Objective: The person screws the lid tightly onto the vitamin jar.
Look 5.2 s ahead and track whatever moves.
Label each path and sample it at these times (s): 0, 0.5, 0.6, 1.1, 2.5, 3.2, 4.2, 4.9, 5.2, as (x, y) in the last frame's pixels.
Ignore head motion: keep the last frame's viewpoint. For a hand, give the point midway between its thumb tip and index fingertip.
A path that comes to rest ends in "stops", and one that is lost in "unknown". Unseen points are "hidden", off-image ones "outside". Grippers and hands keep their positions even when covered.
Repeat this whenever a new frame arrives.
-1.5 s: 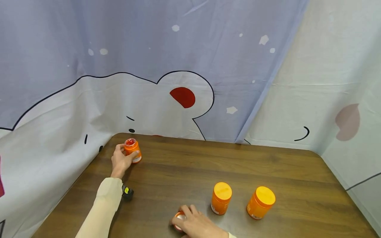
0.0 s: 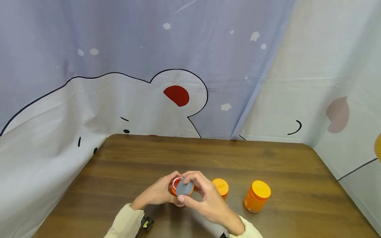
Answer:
orange vitamin jar with white label: (176, 189) (180, 196) (180, 196) (181, 197) stops

